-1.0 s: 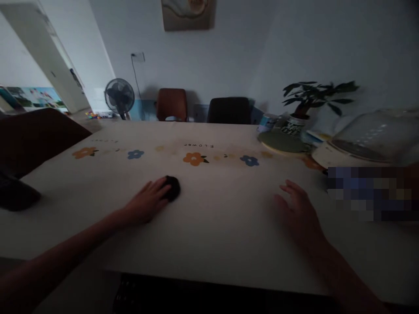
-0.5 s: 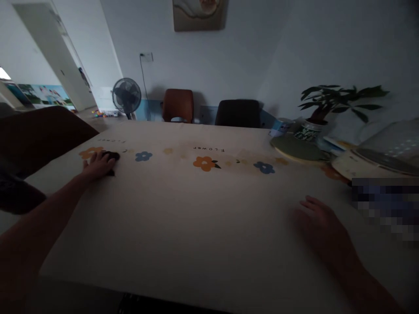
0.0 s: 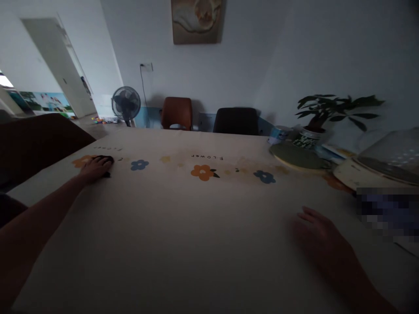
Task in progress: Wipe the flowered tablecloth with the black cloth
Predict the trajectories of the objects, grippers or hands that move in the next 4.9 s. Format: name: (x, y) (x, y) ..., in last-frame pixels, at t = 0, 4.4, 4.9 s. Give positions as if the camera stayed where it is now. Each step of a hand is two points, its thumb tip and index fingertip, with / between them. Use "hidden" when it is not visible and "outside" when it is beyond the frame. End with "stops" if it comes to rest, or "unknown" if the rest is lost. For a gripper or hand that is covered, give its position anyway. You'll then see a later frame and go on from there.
black cloth: (103, 164) (111, 220) (207, 197)
left hand: (108, 167)/(113, 165) (108, 233)/(118, 225) (213, 202)/(214, 190)
right hand: (298, 223)/(297, 217) outside unknown

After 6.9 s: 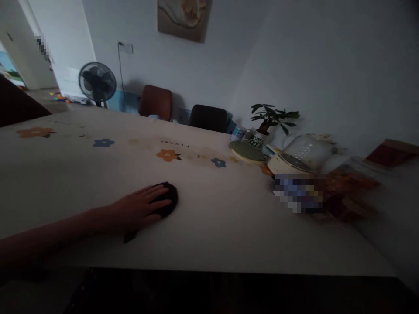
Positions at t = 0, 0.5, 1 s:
black cloth: (160, 202) (80, 202) (173, 215)
left hand: (158, 215)/(170, 202) (67, 223)/(85, 220) (183, 232)/(187, 208)

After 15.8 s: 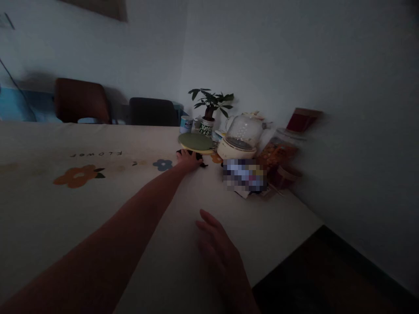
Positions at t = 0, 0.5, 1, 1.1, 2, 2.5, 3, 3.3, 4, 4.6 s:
black cloth: (193, 157) (193, 162) (187, 209) (177, 232) (214, 169) (207, 166) (160, 211) (111, 255) (176, 164) (178, 151)
left hand: (202, 160)/(193, 155) (200, 165)/(198, 158) (185, 225)/(199, 211) (172, 247)/(191, 228) (216, 170)/(217, 167) (211, 168)/(212, 164) (154, 220)/(171, 209) (101, 264)/(131, 244) (179, 167)/(180, 161) (185, 152)/(181, 148)
right hand: (200, 238)/(194, 224) (195, 239)/(191, 225) (199, 235)/(194, 228) (202, 234)/(195, 229) (206, 236)/(196, 231) (204, 237)/(195, 232) (201, 234)/(194, 231) (197, 235)/(192, 232) (198, 236)/(191, 234) (198, 239)/(190, 238)

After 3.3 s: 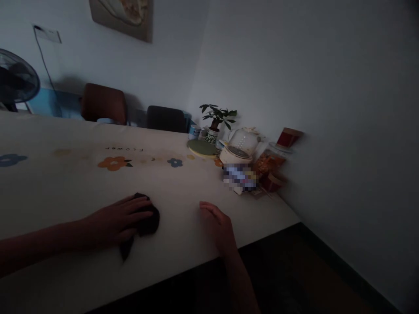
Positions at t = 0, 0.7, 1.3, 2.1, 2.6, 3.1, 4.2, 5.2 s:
black cloth: (140, 219) (185, 164) (187, 153) (140, 186) (119, 203) (189, 174) (184, 181) (136, 180)
left hand: (131, 225)/(153, 214) (188, 166)/(188, 162) (192, 155)/(189, 151) (136, 193)/(146, 184) (117, 209)/(133, 196) (193, 179)/(193, 170) (186, 188)/(190, 179) (138, 183)/(143, 175)

